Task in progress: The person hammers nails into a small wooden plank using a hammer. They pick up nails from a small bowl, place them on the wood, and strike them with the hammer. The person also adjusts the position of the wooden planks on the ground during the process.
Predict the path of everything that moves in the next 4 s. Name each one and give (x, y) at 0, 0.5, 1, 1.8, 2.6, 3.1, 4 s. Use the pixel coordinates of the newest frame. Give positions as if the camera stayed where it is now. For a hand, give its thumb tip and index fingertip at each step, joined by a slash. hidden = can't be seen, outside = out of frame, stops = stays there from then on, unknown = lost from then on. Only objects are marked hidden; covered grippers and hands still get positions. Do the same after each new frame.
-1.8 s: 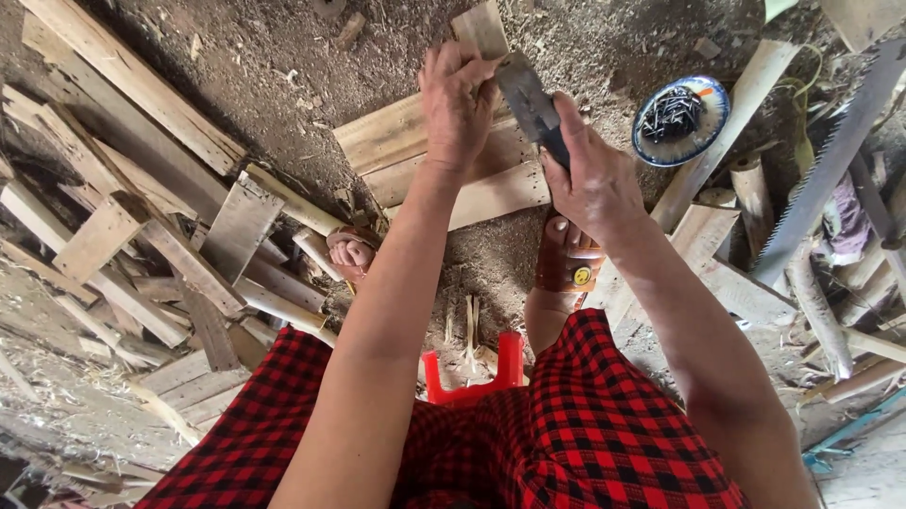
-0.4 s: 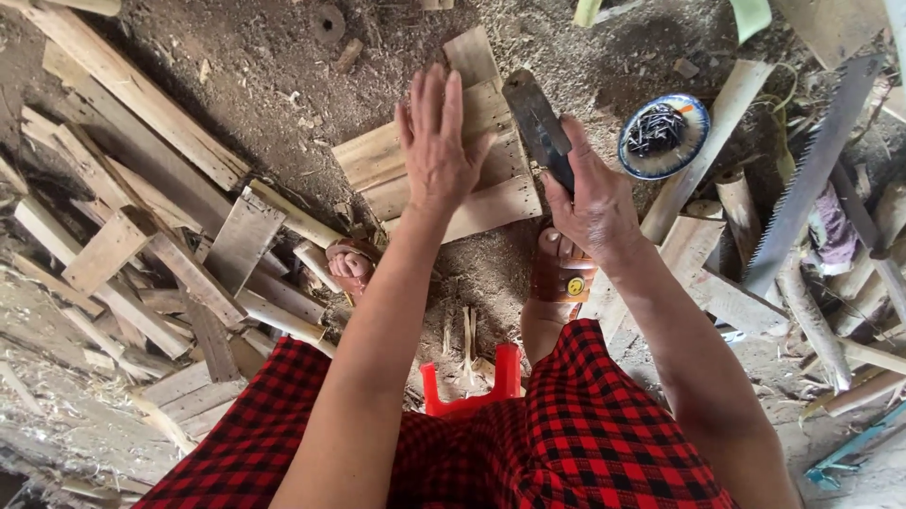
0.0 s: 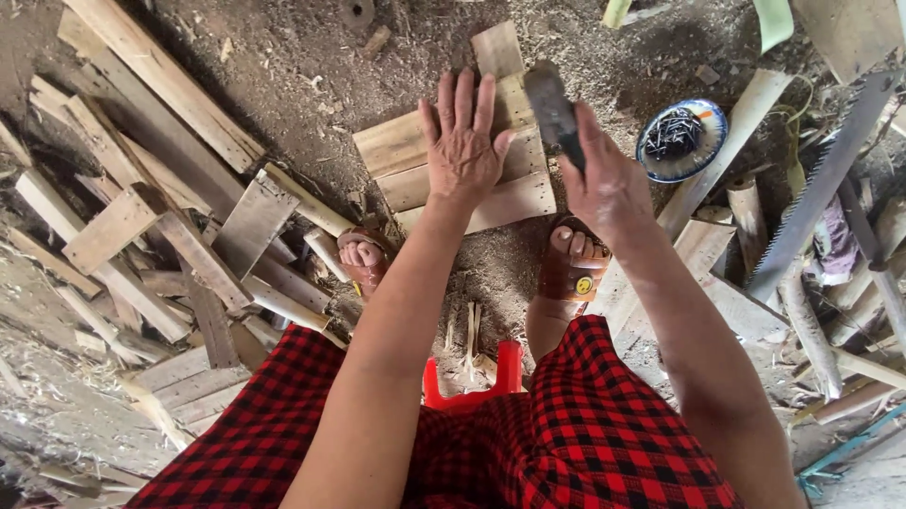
hammer with dark handle: (558, 116) (551, 117) (568, 116) (540, 115) (539, 121) (673, 287) (628, 361)
narrow dark wooden plank: (697, 254) (697, 254) (697, 254) (697, 254) (697, 254) (697, 254) (670, 257)
left hand: (517, 129)/(487, 76) (519, 131)/(489, 77) (517, 130)/(488, 78) (515, 130)/(488, 77) (517, 128)/(492, 75) (514, 144)/(494, 71) (314, 492)/(281, 403)
right hand: (570, 141)/(589, 116) (567, 132)/(582, 120) (574, 155)/(599, 137) (541, 155)/(560, 106) (541, 165)/(563, 113) (651, 310)/(690, 290) (663, 331)/(655, 324)

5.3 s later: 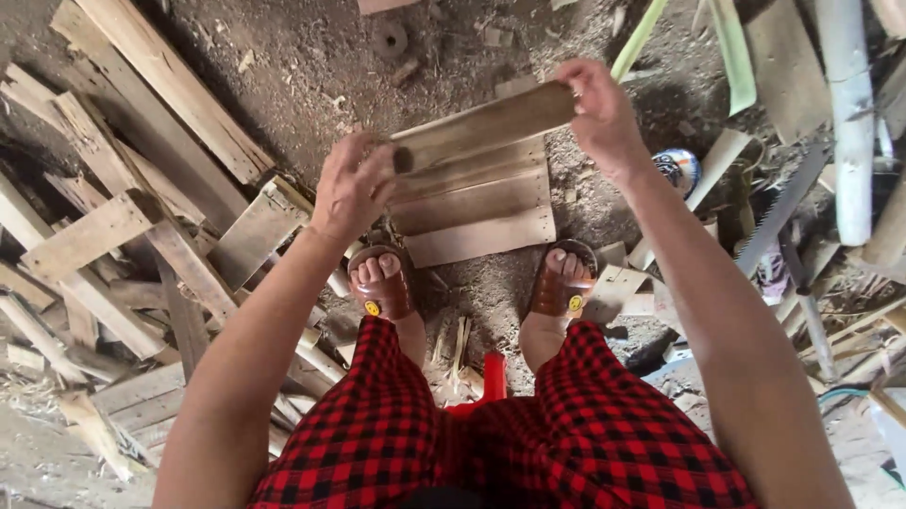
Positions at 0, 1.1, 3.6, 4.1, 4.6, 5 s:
narrow dark wooden plank: (481, 129) (452, 114) (676, 313) (693, 299) outside outside
short pale wooden board: (665, 304) (665, 304) (777, 316) (750, 275) stops
left hand: (391, 175)/(391, 145) (352, 140)/(361, 116) (463, 328)/(461, 301) (339, 342)/(334, 318) outside/(347, 444) outside
right hand: (573, 121)/(560, 75) (553, 110)/(539, 67) (806, 409)/(811, 396) (679, 348)/(697, 334) outside (681, 339)/(703, 302)

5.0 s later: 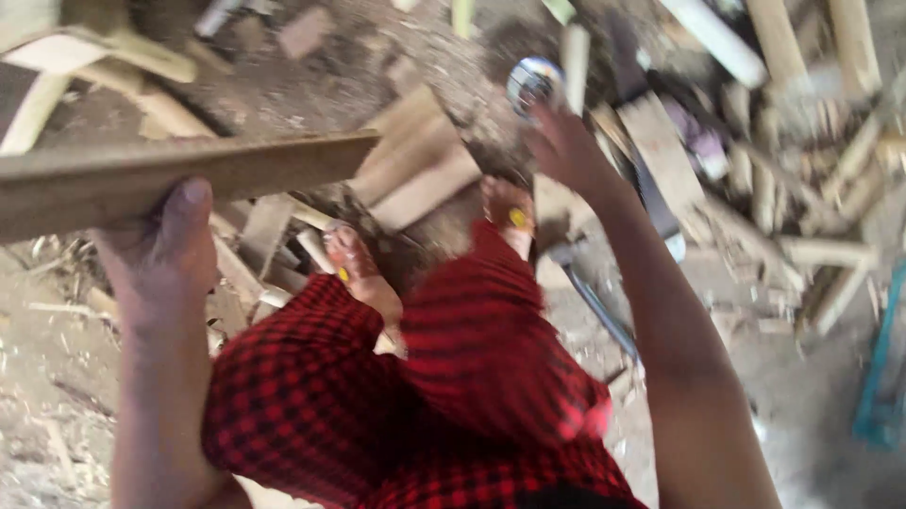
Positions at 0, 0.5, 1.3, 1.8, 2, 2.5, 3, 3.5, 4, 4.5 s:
narrow dark wooden plank: (170, 177) (268, 120) (370, 207) (380, 207) (382, 207) (376, 203) (377, 203) (356, 150) (359, 104) (363, 93)
wide light wooden plank: (555, 215) (578, 212) (348, 94) (347, 99) (348, 101) (348, 88) (338, 88) (298, 97) (298, 97) (292, 92)
left hand: (188, 185)/(153, 155) (261, 118)/(263, 121) (365, 216)/(369, 219) (373, 218)/(379, 219) (375, 218)/(378, 220) (375, 215)/(362, 221) (373, 214)/(379, 213) (345, 162)/(350, 160) (303, 133)/(313, 137) unknown
right hand: (525, 156)/(520, 117) (591, 190)/(588, 178) (402, 54)/(398, 49) (410, 66)/(395, 54) (417, 63)/(390, 44) (391, 44)/(382, 47) (369, 42)/(360, 45) (411, 115)/(409, 109) (423, 72)/(419, 78) (420, 63)/(419, 63)

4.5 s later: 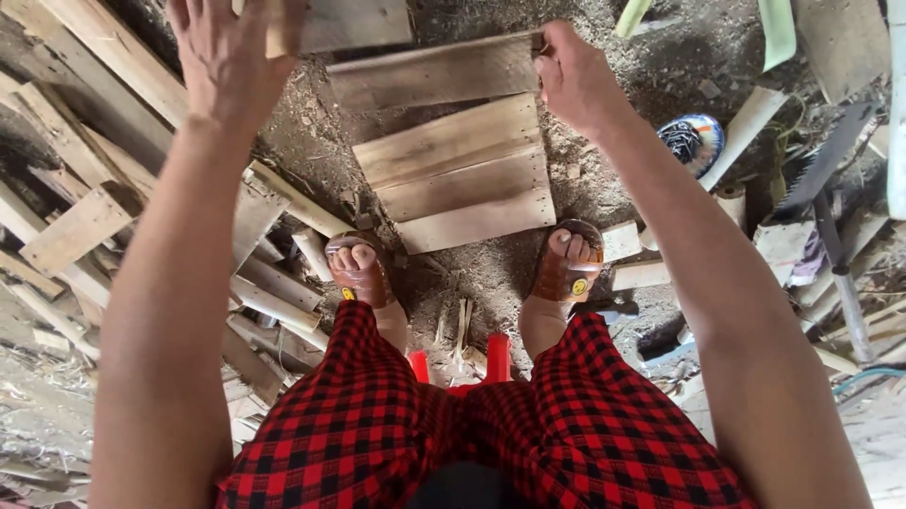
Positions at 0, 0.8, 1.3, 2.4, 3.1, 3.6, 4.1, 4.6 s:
narrow dark wooden plank: (436, 73) (436, 88) (437, 88) (431, 83) (476, 68) (481, 56) (445, 89) (457, 85)
wide light wooden plank: (322, 51) (307, 30) stops
right hand: (542, 55)/(538, 50) (537, 80)/(519, 35) (536, 80)/(518, 31) (547, 65)/(541, 55) (478, 194)/(453, 175) (562, 99)/(545, 77) (553, 82)/(537, 61) (553, 91)/(545, 49)

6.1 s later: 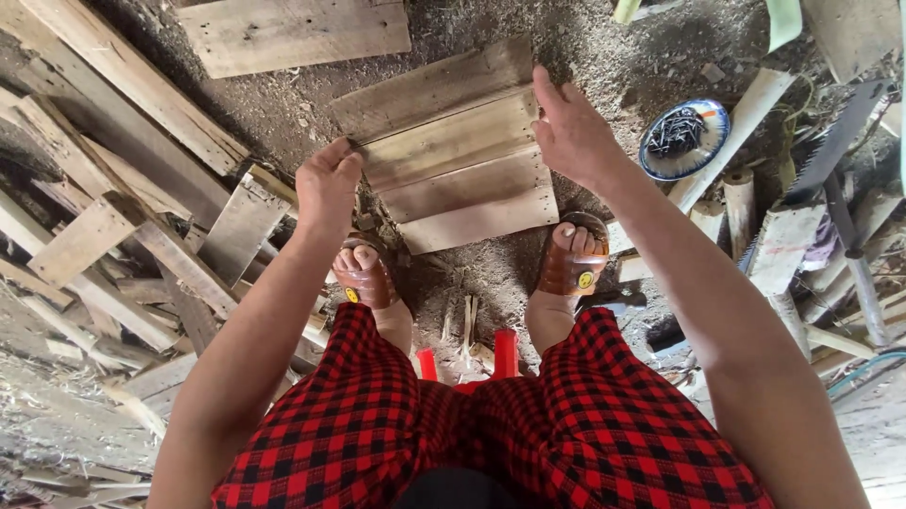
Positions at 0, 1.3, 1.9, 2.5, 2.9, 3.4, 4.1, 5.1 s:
narrow dark wooden plank: (432, 89) (433, 92) (434, 91) (428, 93) (421, 95) (453, 86) stops
left hand: (360, 160)/(344, 139) (468, 162)/(460, 81) (466, 160)/(461, 82) (472, 152)/(468, 78) (471, 162)/(469, 85) (475, 151)/(470, 84) (432, 239)/(428, 201) (423, 244)/(419, 206)
right hand: (532, 126)/(537, 66) (530, 133)/(536, 61) (529, 129)/(540, 54) (525, 117)/(541, 41) (570, 116)/(592, 43) (720, 177)/(715, 156) (720, 138)/(715, 142) (704, 124)/(697, 130)

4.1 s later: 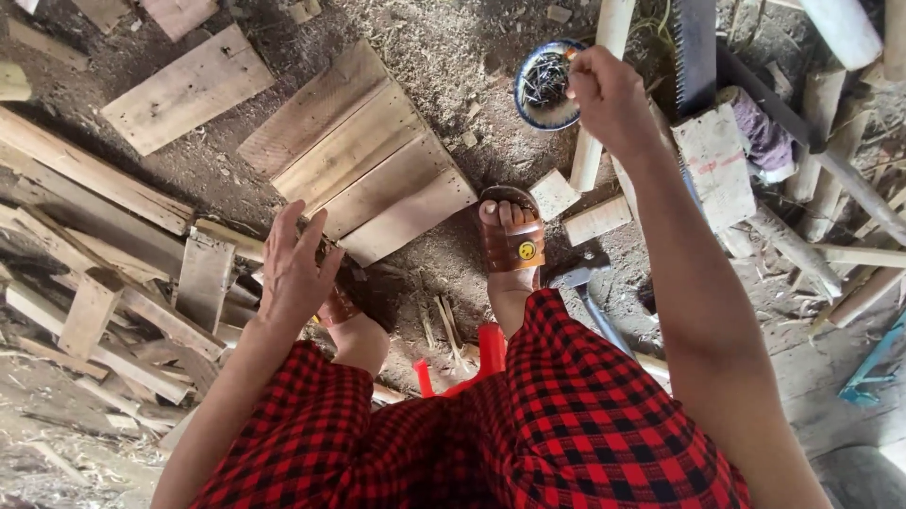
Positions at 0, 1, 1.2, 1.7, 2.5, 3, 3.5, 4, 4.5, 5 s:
right hand: (574, 75)/(570, 80) (561, 68)/(560, 76) (573, 77)/(568, 82) (543, 99)/(545, 64) (570, 70)/(559, 73) (581, 73)/(565, 77) (549, 86)/(559, 69) (571, 65)/(569, 69) (570, 66)/(563, 65) (535, 91)/(542, 78)

